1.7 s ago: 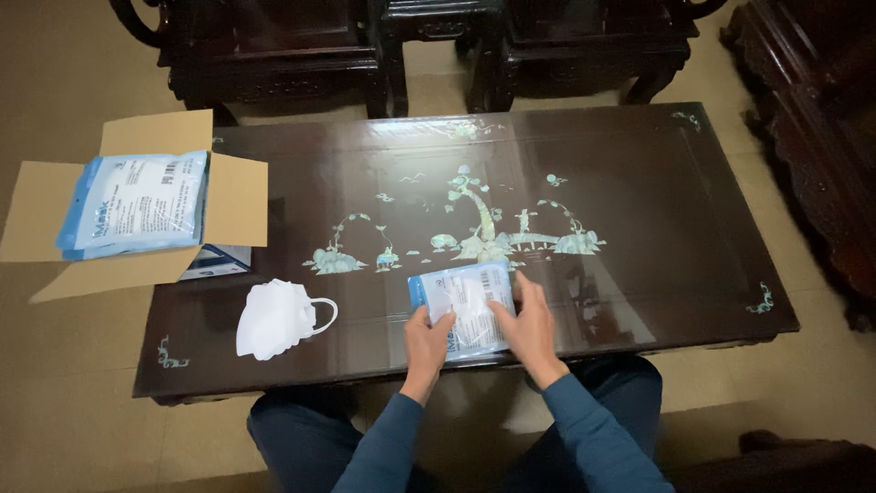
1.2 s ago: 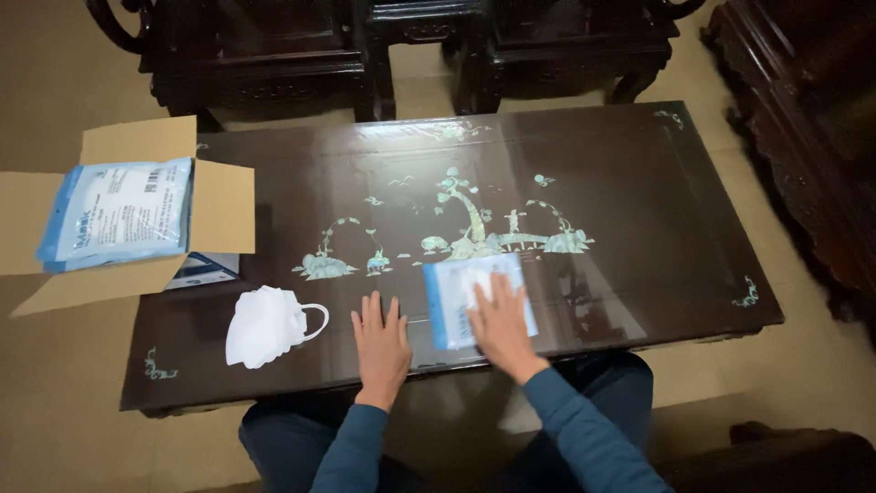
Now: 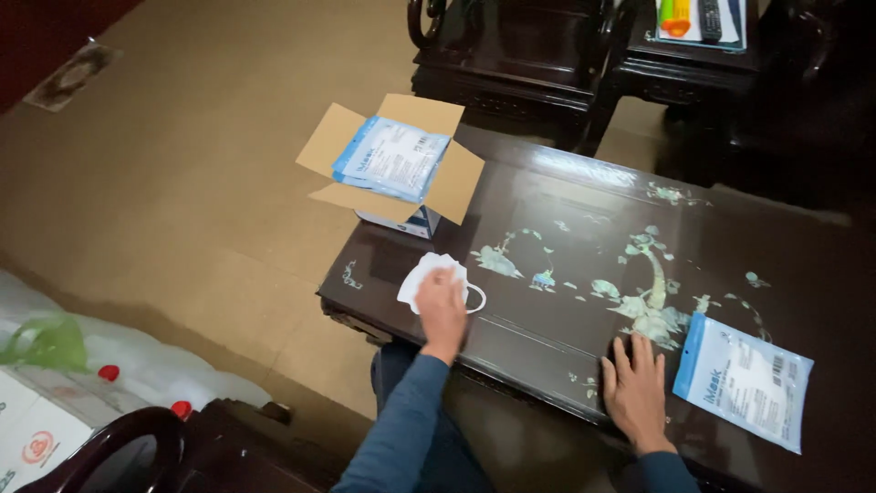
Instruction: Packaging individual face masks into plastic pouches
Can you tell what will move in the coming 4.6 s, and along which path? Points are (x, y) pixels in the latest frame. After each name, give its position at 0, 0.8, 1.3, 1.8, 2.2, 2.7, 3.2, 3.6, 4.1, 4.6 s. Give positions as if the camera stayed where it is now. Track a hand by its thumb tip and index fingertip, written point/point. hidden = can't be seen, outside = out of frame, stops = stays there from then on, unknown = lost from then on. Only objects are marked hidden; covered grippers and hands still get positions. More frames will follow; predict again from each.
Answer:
blue and white plastic mask pouch: (743, 381) (743, 381) (743, 381) (743, 381) (743, 381) (743, 381) (743, 381) (743, 381) (744, 381) (670, 367)
white folded face mask: (435, 283) (427, 283) (533, 345) (578, 318) (573, 341) (565, 348) (562, 343) (561, 352) (560, 354) (586, 366)
left hand: (457, 279)/(452, 268) (417, 283)/(406, 262) (532, 338)/(533, 321) (567, 334)/(560, 328) (561, 339)/(565, 331) (547, 310)/(557, 327) (566, 336)/(565, 332) (567, 339)/(568, 340) (568, 343)/(564, 343) (596, 355)/(594, 355)
right hand: (605, 364)/(616, 342) (606, 363)/(615, 341) (582, 353)/(590, 316) (587, 337)/(584, 338) (586, 346)/(584, 338) (575, 348)/(585, 338) (574, 346)/(580, 341) (578, 347)/(583, 342) (684, 362)/(714, 367) (625, 381)/(627, 381)

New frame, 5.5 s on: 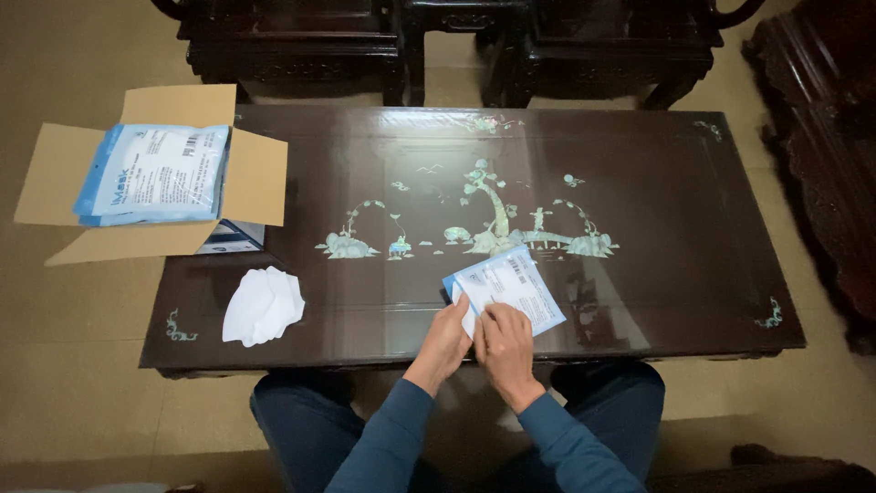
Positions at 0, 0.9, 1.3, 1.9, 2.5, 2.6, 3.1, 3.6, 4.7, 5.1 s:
blue and white plastic mask pouch: (504, 294) (476, 308) (464, 301) (468, 307) (469, 299) (469, 296) (511, 279) (550, 268) (582, 267) (582, 267)
left hand: (473, 285)/(482, 294) (465, 302)/(462, 313) (452, 305)/(424, 289) (449, 292)/(443, 287) (452, 298)/(454, 294) (448, 293)/(451, 289) (415, 296)/(396, 274) (415, 297)/(399, 273) (278, 294)/(258, 282) (243, 308)/(244, 292)
right hand: (479, 321)/(482, 317) (499, 306)/(502, 293) (477, 301)/(495, 269) (459, 358)/(461, 313) (471, 334)/(480, 290) (502, 301)/(532, 273) (529, 271)/(574, 247) (526, 280)/(534, 256) (471, 304)/(475, 279) (470, 304)/(473, 279)

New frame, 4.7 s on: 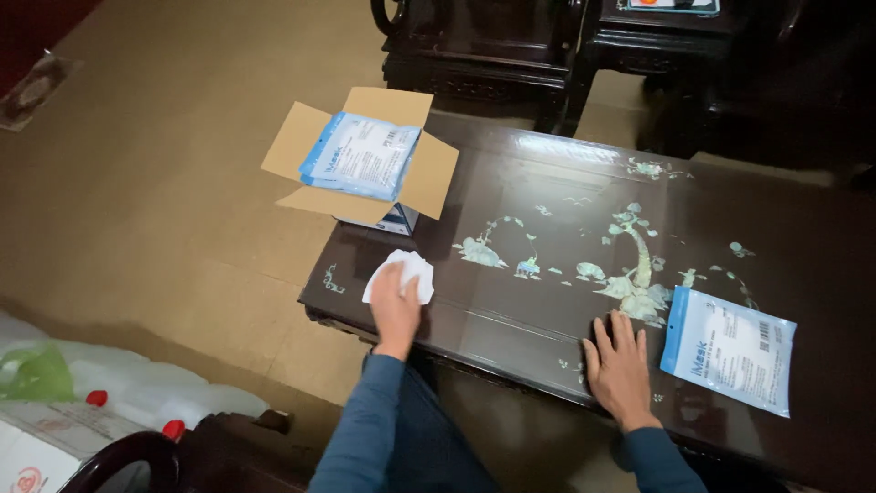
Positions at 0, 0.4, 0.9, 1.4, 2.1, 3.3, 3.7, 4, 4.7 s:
blue and white plastic mask pouch: (730, 351) (730, 351) (730, 351) (730, 351) (730, 351) (733, 349) (734, 348) (650, 337) (626, 344)
white folded face mask: (401, 278) (406, 282) (526, 321) (560, 314) (549, 332) (542, 339) (545, 344) (579, 351) (567, 350)
left hand: (414, 278)/(401, 263) (383, 281)/(386, 269) (526, 324)/(525, 317) (552, 316)/(549, 315) (545, 336)/(544, 324) (565, 333)/(555, 330) (571, 340)/(562, 331) (611, 349)/(598, 340) (581, 357)/(568, 349)
right hand: (587, 345)/(596, 323) (586, 345)/(594, 321) (546, 350)/(545, 343) (576, 327)/(576, 321) (569, 338)/(564, 329) (681, 344)/(696, 349) (685, 354)/(689, 356) (614, 362)/(621, 363) (590, 362)/(596, 370)

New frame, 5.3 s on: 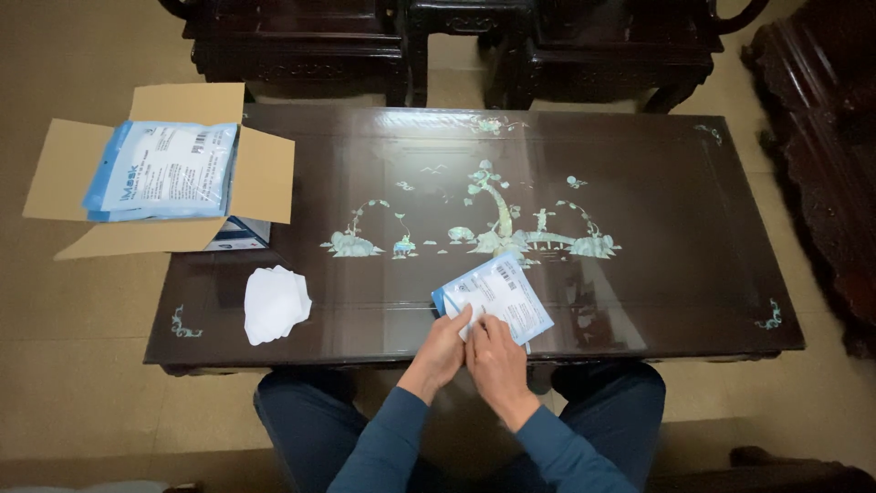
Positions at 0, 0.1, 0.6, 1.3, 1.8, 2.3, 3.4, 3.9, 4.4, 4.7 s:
blue and white plastic mask pouch: (493, 303) (484, 304) (475, 313) (475, 297) (592, 265) (600, 265) stops
white folded face mask: hidden hidden hidden hidden hidden hidden (279, 295) (280, 295) (294, 289) (410, 303)
left hand: (472, 306)/(487, 304) (479, 310)/(489, 310) (475, 306)/(467, 308) (439, 301)/(430, 280) (405, 295)/(389, 276) (405, 296)/(389, 278) (289, 301)/(252, 299) (287, 302)/(256, 301) (291, 297)/(289, 295) (407, 311)/(398, 293)
right hand: (471, 333)/(476, 335) (466, 336)/(469, 336) (500, 307)/(502, 293) (459, 312)/(461, 288) (573, 275)/(579, 254) (501, 292)/(508, 265) (489, 300)/(499, 273) (489, 300)/(499, 273) (488, 299)/(499, 272) (450, 308)/(448, 276)

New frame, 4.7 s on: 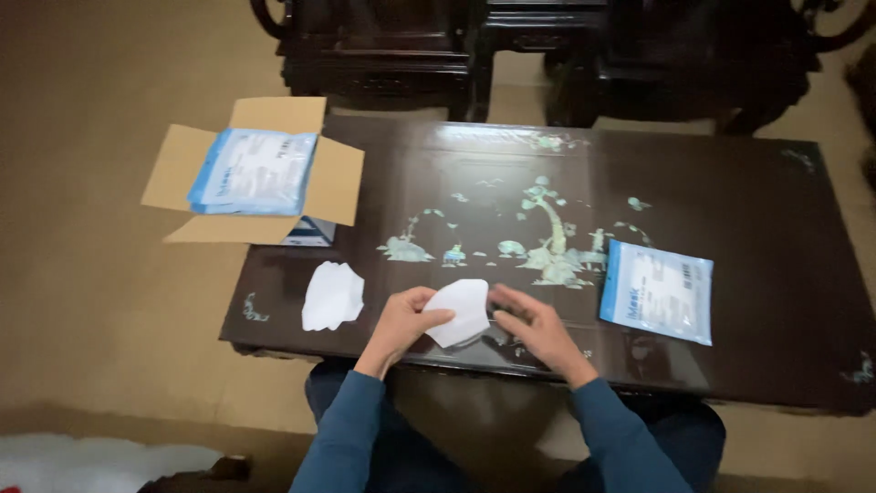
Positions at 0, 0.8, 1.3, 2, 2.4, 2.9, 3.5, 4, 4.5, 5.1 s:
blue and white plastic mask pouch: (657, 292) (657, 292) (657, 292) (657, 292) (657, 292) (666, 293) (578, 303) (566, 306) (533, 321) (525, 323)
white folded face mask: (457, 311) (498, 285) (497, 319) (486, 319) (488, 324) (488, 326) (516, 333) (526, 330) hidden hidden
left hand: (454, 318)/(446, 300) (486, 298)/(483, 297) (491, 320)/(490, 305) (495, 301)/(484, 296) (502, 310)/(491, 310) (494, 312)/(489, 310) (519, 320)/(515, 321) (533, 301)/(544, 313) (536, 318)/(530, 314) (502, 321)/(500, 322)
right hand: (496, 320)/(496, 288) (502, 306)/(503, 307) (522, 309)/(514, 303) (506, 306)/(507, 305) (581, 292)/(584, 294) (624, 299)/(633, 304) (554, 330)/(557, 326) (543, 335)/(546, 331) (565, 324)/(580, 313) (553, 333)/(559, 324)

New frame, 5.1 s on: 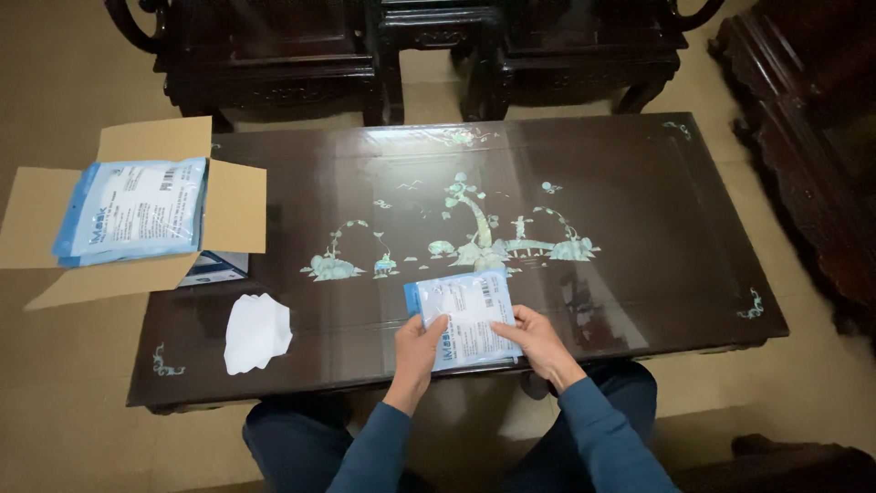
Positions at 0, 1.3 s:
blue and white plastic mask pouch: (463, 320) (531, 280)
left hand: (441, 323)/(440, 324) (374, 317)/(361, 296)
right hand: (489, 326)/(494, 315) (529, 294)/(531, 269)

